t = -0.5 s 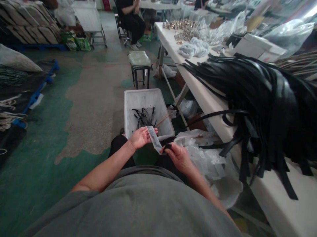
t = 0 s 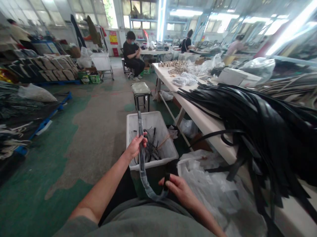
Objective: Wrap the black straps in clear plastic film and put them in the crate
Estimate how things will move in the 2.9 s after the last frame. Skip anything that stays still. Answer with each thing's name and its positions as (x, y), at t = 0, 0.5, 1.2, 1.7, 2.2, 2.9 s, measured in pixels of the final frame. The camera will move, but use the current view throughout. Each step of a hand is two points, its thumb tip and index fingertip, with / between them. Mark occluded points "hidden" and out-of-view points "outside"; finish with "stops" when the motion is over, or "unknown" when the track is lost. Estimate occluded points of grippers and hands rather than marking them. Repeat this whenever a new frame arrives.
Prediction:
black strap in clear plastic sleeve: (144, 175) (154, 189) (150, 194) hidden hidden hidden
clear plastic film sleeve: hidden hidden hidden hidden (193, 175) (158, 171)
left hand: (144, 135)/(146, 134) (163, 167)/(164, 159) (153, 173)/(151, 176) unknown
right hand: (166, 174)/(161, 174) (162, 156)/(157, 155) (200, 186)/(194, 184) (177, 199)/(172, 190) (187, 205)/(181, 201) (160, 174)/(159, 167)

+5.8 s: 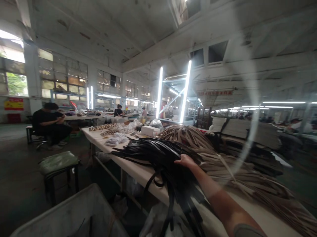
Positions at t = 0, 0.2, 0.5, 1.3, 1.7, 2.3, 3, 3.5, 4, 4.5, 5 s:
bunch of black straps: (174, 156) (174, 160) (179, 150) (136, 120) outside outside outside outside outside outside outside
right hand: (178, 149)/(180, 147) (176, 150)/(177, 147) (181, 151)/(184, 151) (138, 124)/(148, 121) outside outside outside outside outside outside outside

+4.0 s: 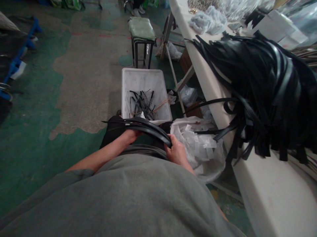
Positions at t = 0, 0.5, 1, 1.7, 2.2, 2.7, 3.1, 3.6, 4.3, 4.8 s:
bunch of black straps: (154, 130) (199, 133) (176, 132) (173, 132) (171, 133) (166, 127) (164, 126) (167, 127) (166, 123) (169, 136)
clear plastic film sleeve: (142, 117) (145, 129) (141, 120) (144, 124) (140, 118) (142, 117) (146, 121) (148, 122) (152, 123) (144, 122)
single black strap: hidden hidden (159, 131) (158, 130) hidden hidden hidden hidden hidden (146, 124)
left hand: (142, 119)/(145, 120) (146, 129)/(149, 130) (141, 115)/(142, 118) (146, 119)/(145, 123) (148, 125)/(145, 126) (153, 127)/(150, 127) (156, 128)/(152, 128) (155, 126)/(151, 126) (162, 133)/(160, 131) (119, 92)/(123, 90)
right hand: (165, 144)/(164, 137) (197, 130)/(192, 133) (172, 139)/(176, 149) (168, 137)/(171, 144) (163, 140)/(163, 137) (162, 134)/(161, 131) (161, 132)/(161, 130) (161, 132)/(161, 129) (159, 125)/(160, 125) (165, 142)/(165, 141)

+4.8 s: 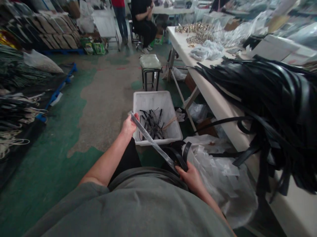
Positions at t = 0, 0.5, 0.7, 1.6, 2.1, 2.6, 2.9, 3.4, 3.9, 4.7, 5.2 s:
bunch of black straps: (179, 158) (185, 145) (192, 143) (183, 147) (194, 154) (198, 164) (197, 166) (188, 165) (187, 171) (185, 164) (194, 169)
clear plastic film sleeve: (153, 143) (153, 160) (159, 158) hidden hidden (146, 123) hidden hidden hidden hidden hidden
single black strap: (155, 145) (154, 160) (160, 158) (170, 155) (163, 156) (147, 115) hidden hidden hidden hidden hidden
left hand: (130, 115)/(134, 113) (155, 150)/(158, 149) (154, 154)/(157, 154) (166, 159)/(168, 161) (154, 158)/(153, 162) (154, 116)/(149, 114) (172, 153)/(175, 158) (185, 142)/(191, 141) (180, 142)/(182, 142) (180, 153)/(176, 153) (180, 164)/(177, 164)
right hand: (176, 166)/(176, 164) (179, 148)/(176, 141) (186, 146)/(184, 142) (176, 153)/(179, 150) (187, 160)/(188, 160) (193, 173)/(192, 176) (191, 174)/(190, 178) (185, 185)/(182, 181) (194, 207)/(192, 203) (183, 175)/(176, 178) (192, 182)/(186, 182)

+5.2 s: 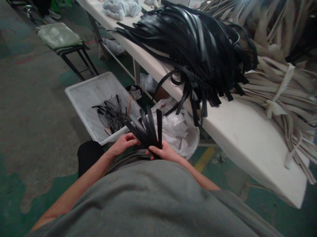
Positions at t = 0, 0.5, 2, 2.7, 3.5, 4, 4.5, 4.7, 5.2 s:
bunch of black straps: (151, 135) (189, 136) (123, 131) (130, 124) (135, 123) (132, 120) (129, 115) (126, 127) (123, 128)
clear plastic film sleeve: hidden (156, 116) (107, 134) (117, 126) (118, 126) (119, 132) (105, 138) (93, 130) (96, 132)
single black strap: hidden hidden hidden hidden hidden hidden (117, 116) (109, 134) (111, 135)
left hand: (139, 139)/(139, 139) (158, 115)/(155, 119) (92, 114)/(94, 118) outside/(63, 161) (116, 135)/(119, 133) (113, 152)/(113, 153) (95, 131)/(94, 135) (91, 126)/(92, 128) (96, 127)/(96, 130)
right hand: (149, 147)/(148, 150) (185, 143)/(181, 156) (115, 132)/(116, 137) (125, 118)/(120, 117) (128, 113)/(125, 111) unknown

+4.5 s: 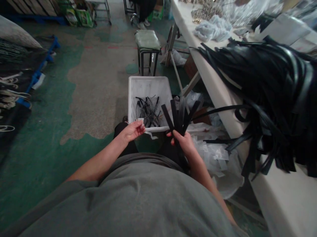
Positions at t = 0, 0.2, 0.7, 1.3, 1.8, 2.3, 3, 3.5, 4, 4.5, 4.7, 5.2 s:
bunch of black straps: (180, 125) (175, 134) (169, 133) (171, 130) (165, 125) (169, 131) (170, 126) (167, 126) (169, 127) (168, 131) (164, 127) (181, 136)
clear plastic film sleeve: (147, 131) (142, 119) (144, 122) (148, 123) (152, 123) (148, 118) (156, 127) (154, 125) (156, 129) (151, 126) (145, 128) (157, 136)
single black strap: (168, 120) (158, 131) (155, 132) (159, 132) (160, 134) (161, 133) (165, 136) (163, 136) (163, 138) (162, 139) (151, 131) (160, 140)
left hand: (143, 121)/(141, 124) (143, 115)/(142, 118) (147, 119)/(145, 121) (155, 128)/(152, 129) (160, 131)/(157, 131) (156, 127)/(153, 127) (162, 133)/(158, 133) (161, 131)/(158, 131) (162, 135)/(159, 134) (154, 130)/(152, 130) (158, 135)/(157, 134) (145, 112)/(153, 115)
right hand: (173, 130)/(170, 134) (170, 142)/(169, 153) (164, 140)/(166, 148) (165, 142)/(162, 135) (166, 139)/(163, 135) (168, 144)/(165, 136) (170, 139)/(168, 135) (166, 137)/(166, 136) (167, 138)/(167, 136) (170, 148)/(167, 145) (166, 140)/(166, 139) (175, 147)/(174, 149)

